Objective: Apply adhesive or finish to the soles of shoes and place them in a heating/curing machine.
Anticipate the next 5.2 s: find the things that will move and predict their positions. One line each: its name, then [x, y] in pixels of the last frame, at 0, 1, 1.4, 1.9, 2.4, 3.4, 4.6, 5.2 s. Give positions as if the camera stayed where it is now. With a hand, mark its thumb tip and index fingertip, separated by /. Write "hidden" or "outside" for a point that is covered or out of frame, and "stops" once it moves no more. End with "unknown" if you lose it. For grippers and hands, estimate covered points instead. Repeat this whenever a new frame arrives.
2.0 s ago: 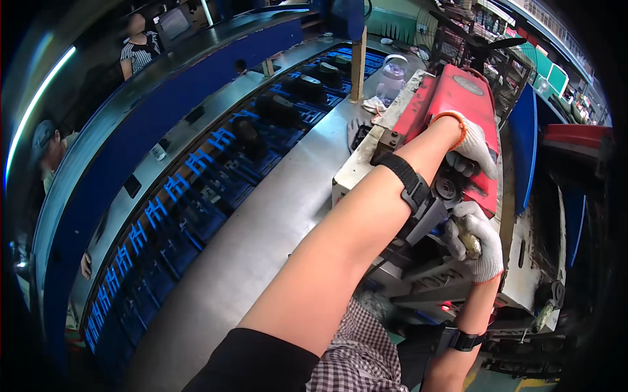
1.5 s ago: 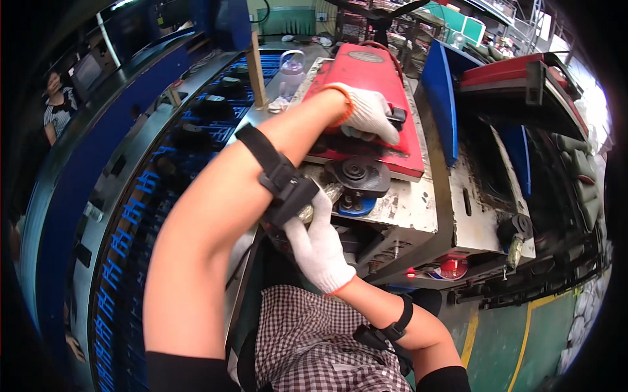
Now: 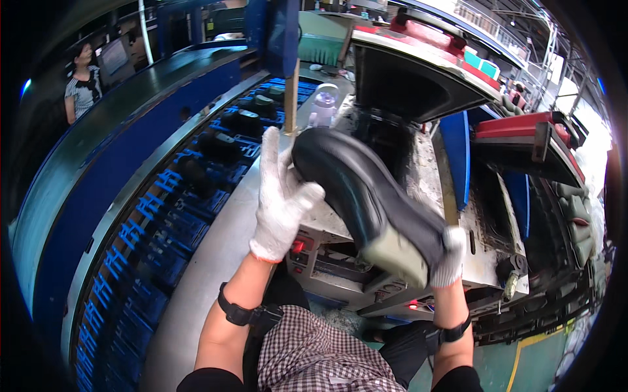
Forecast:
red press lid with black handle: [417, 69] [417, 69] [417, 69] [417, 69] [417, 69] [417, 69] [406, 140] [410, 153]
locking lever with tape-wrapped handle: hidden [371, 245] [371, 245] [371, 245] [371, 245] [371, 245] [364, 246] [344, 230]
black shoe on green last: [371, 204] [366, 319] [323, 292] [192, 236] [167, 193] [181, 198] stops
left hand: [324, 188]/[266, 129] [344, 315]/[332, 250] [277, 308]/[266, 243] [191, 231]/[189, 228] [177, 194]/[156, 187] [343, 133]/[343, 135] [443, 152]/[404, 159] [422, 171]/[389, 179]
right hand: [446, 236]/[415, 199] [422, 331]/[394, 308] [389, 327]/[360, 285] [349, 329]/[333, 299] [410, 292]/[405, 277] [420, 288]/[416, 275] [367, 252]/[338, 241] [321, 242]/[307, 236]

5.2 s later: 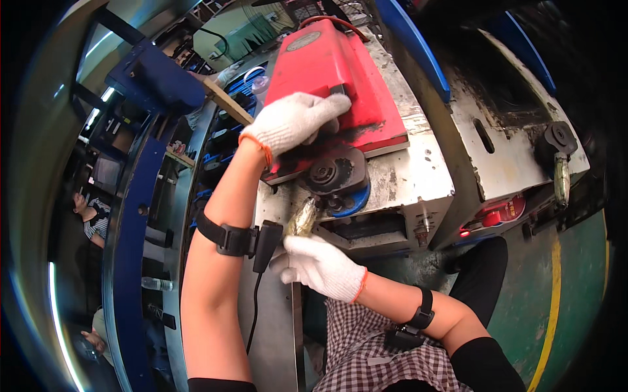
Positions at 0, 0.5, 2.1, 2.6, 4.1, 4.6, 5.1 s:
red press lid with black handle: [329, 88] [333, 92] [307, 96] stops
locking lever with tape-wrapped handle: [306, 216] [379, 193] [365, 201] stops
left hand: [346, 101]/[327, 132] [356, 101]/[332, 132] [368, 391]/[370, 390] [373, 387]/[371, 391] [359, 366]/[356, 361] [350, 353]/[348, 356] [284, 303]/[265, 290]
right hand: [285, 241]/[274, 241] [433, 196]/[408, 185] [351, 76]/[342, 61] [358, 72]/[349, 55] [343, 83]/[338, 66] [343, 98]/[338, 79] [333, 109]/[328, 91]

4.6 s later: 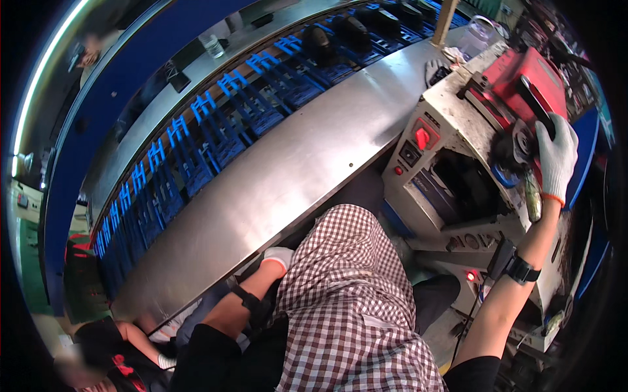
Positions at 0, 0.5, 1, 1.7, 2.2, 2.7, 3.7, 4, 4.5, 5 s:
red press lid with black handle: [525, 88] [525, 88] [525, 88] [525, 88] [525, 88] [525, 88] [533, 80] [534, 101] [547, 103] [576, 74]
locking lever with tape-wrapped handle: [531, 194] [531, 194] [531, 194] [531, 194] [531, 194] [531, 194] [531, 194] [511, 194] [492, 150] [492, 150]
left hand: [295, 260]/[288, 260] [343, 169]/[342, 141] [370, 146]/[367, 116] [557, 108]/[556, 108] [566, 125]/[561, 117] [569, 87]/[563, 80] [553, 103]/[544, 94] [549, 142]/[542, 124] [568, 91]/[572, 85] [443, 32]/[435, 18]
right hand: [544, 126]/[552, 117] [542, 124]/[550, 115] [542, 121]/[550, 115] [533, 91]/[548, 96] [514, 125]/[527, 113] [476, 43]/[482, 44] [541, 136]/[545, 117] [515, 176]/[506, 152] [546, 165]/[555, 147] unknown

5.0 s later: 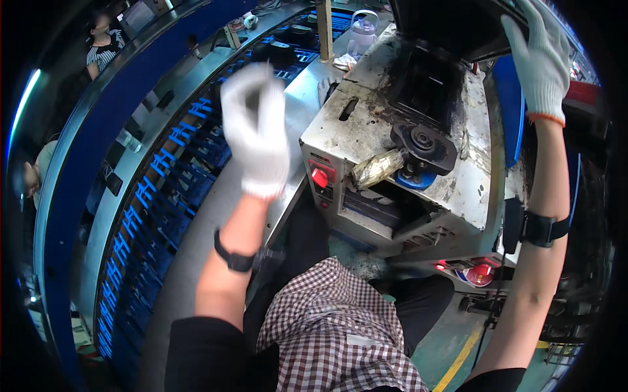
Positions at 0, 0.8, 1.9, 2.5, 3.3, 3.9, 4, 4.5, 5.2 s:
red press lid with black handle: [471, 22] [463, 9] [463, 9] [463, 9] [468, 13] [451, 52] [446, 59] [430, 78] [427, 76]
locking lever with tape-wrapped handle: [379, 168] [379, 168] [379, 168] [379, 168] [379, 168] [379, 168] [379, 168] [375, 168] [446, 182]
black shoe on green last: hidden hidden [135, 225] [301, 107] [425, 89] [442, 82] [442, 82] hidden hidden
left hand: [285, 82]/[276, 68] [316, 182]/[304, 180] [141, 212]/[135, 234] [266, 128]/[291, 122] unknown
right hand: [507, 22]/outside [462, 182]/[470, 164] [475, 184]/[477, 172] [354, 106]/[358, 71] [409, 63]/[428, 62] [418, 192]/[413, 181] [395, 212]/[389, 201] [390, 176]/[363, 144] [485, 214]/[496, 192]

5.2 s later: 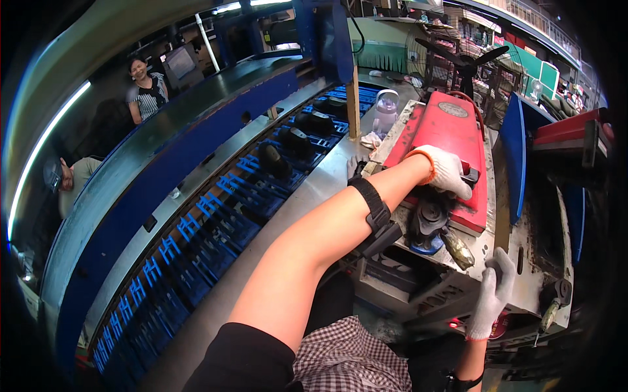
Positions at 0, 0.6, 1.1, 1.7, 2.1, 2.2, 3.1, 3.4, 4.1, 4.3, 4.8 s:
red press lid with black handle: [444, 152] [447, 150] [447, 155] [448, 152] [452, 151] [453, 152] stops
locking lever with tape-wrapped handle: [455, 247] [443, 237] [443, 235] [451, 239] [446, 233] [440, 232] [434, 229] stops
left hand: [468, 200]/[448, 194] [466, 201]/[448, 196] [470, 197]/[448, 192] [474, 204]/[454, 197] [468, 200]/[452, 195] [466, 197]/[451, 193] [467, 195]/[452, 191] [467, 194]/[451, 191] [476, 179]/[454, 189] [477, 180]/[454, 189] [475, 167]/[453, 187]
right hand: [489, 271]/[499, 250] [437, 239]/[449, 230] [435, 237]/[449, 225] [441, 240]/[452, 230] [437, 240]/[450, 228] [434, 237]/[444, 230] stops

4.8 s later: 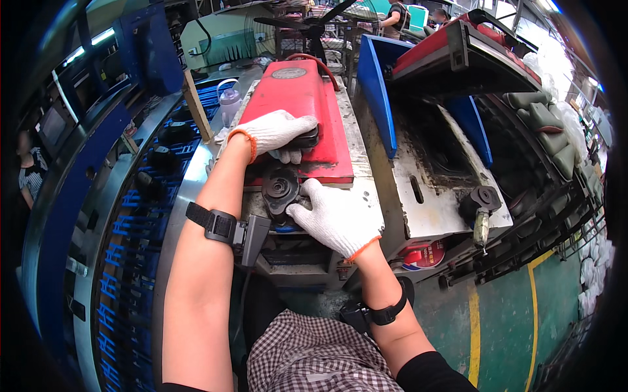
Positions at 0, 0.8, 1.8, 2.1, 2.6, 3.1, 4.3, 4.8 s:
left hand: [317, 120]/[303, 149] [309, 120]/[294, 135] [311, 129]/[300, 137] [307, 130]/[299, 136] [290, 155]/[288, 133] [288, 153]/[287, 131] [287, 152]/[287, 132] [270, 182]/[265, 159]

